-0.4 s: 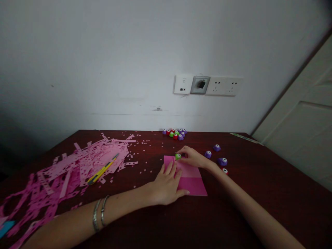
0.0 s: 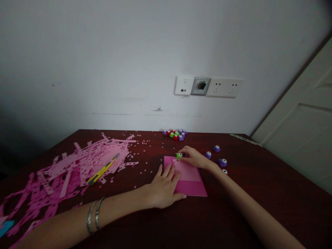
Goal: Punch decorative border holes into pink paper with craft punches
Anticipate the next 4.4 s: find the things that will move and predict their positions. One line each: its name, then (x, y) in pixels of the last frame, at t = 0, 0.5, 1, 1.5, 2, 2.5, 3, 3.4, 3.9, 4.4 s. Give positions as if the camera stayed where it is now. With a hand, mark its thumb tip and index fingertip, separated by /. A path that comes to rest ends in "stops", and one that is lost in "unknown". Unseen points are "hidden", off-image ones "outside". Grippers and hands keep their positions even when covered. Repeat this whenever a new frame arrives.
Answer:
green craft punch: (179, 156) (195, 155) (201, 157) stops
purple craft punch: (181, 138) (181, 138) (181, 138) (181, 138) (180, 137) (180, 137) (180, 145) (179, 156) (178, 160) (177, 160)
right hand: (181, 158)/(178, 155) (195, 157)/(194, 156) (201, 158)/(200, 154) (186, 140)/(185, 140) (179, 139)/(183, 139) (180, 139)/(183, 140) (182, 148)/(181, 148) (181, 159)/(179, 157) (180, 162)/(178, 161) (188, 167)/(187, 164)

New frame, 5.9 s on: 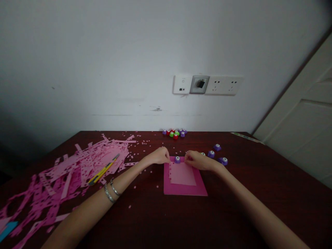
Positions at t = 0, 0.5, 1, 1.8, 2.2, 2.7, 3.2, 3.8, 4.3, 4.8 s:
left hand: (169, 162)/(168, 164) (171, 161)/(169, 162) (170, 160)/(170, 161) (176, 155)/(172, 160) (177, 157)/(174, 161) (177, 155)/(173, 159) (172, 163)/(168, 162) (174, 158)/(169, 159) (178, 158)/(175, 161) (177, 159)/(176, 161)
right hand: (188, 161)/(187, 164) (188, 160)/(187, 163) (187, 159)/(187, 162) (181, 156)/(182, 160) (179, 157)/(183, 162) (179, 157)/(184, 161) (182, 162)/(183, 161) (181, 157)/(186, 160) (180, 158)/(187, 162) (179, 159)/(186, 161)

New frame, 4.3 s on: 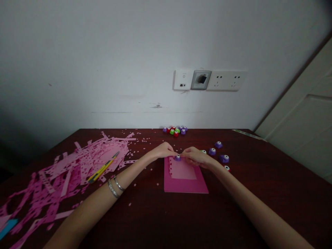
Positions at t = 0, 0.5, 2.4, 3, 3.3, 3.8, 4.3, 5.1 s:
left hand: (178, 155)/(175, 158) (177, 156)/(176, 158) (172, 158)/(171, 157) (178, 157)/(174, 159) (179, 156)/(172, 158) (181, 157)/(174, 160) (179, 159)/(174, 159) (174, 158)/(174, 160)

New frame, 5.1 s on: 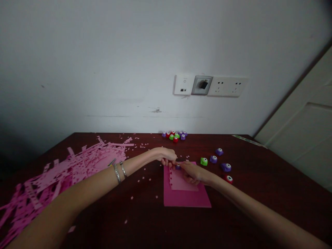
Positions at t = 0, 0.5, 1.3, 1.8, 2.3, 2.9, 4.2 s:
purple craft punch: (178, 167) (178, 167) (177, 166) (178, 168) (178, 166) (178, 167) (188, 159)
left hand: (174, 166)/(174, 169) (176, 167)/(174, 169) (180, 163)/(172, 169) (177, 169)/(173, 170) (175, 168)/(174, 168) (187, 201)/(179, 176) (187, 211)/(186, 183)

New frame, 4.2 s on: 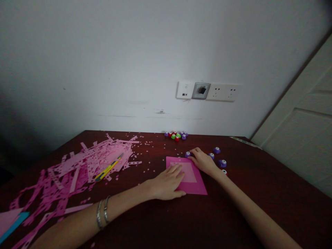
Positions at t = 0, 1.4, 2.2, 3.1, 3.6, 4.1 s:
purple craft punch: (188, 155) hidden hidden hidden (201, 153) (201, 153)
red craft punch: (177, 139) (177, 139) (178, 139) (178, 139) (179, 140) (179, 156)
left hand: (186, 195)/(185, 174) (173, 147)/(175, 146) (176, 140)/(177, 143) (178, 142)/(178, 141) (178, 142)/(179, 142) (178, 159)/(177, 155)
right hand: (190, 157)/(190, 154) (183, 144)/(183, 142) (177, 141)/(179, 139) (180, 142)/(178, 142) (180, 143)/(179, 141) (182, 159)/(180, 156)

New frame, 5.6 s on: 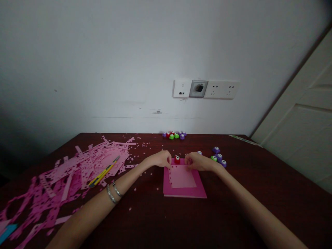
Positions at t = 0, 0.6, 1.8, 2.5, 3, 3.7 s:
light pink paper sheet: (182, 176) (178, 174) (178, 170) stops
left hand: (171, 169)/(169, 168) (169, 164)/(167, 165) (168, 159)/(167, 161) (171, 153)/(167, 156) (180, 157)/(173, 160) (179, 161)/(174, 161)
right hand: (188, 168)/(188, 168) (187, 164)/(190, 167) (187, 160)/(189, 163) (183, 155)/(188, 160) (178, 157)/(183, 162) (179, 158)/(187, 164)

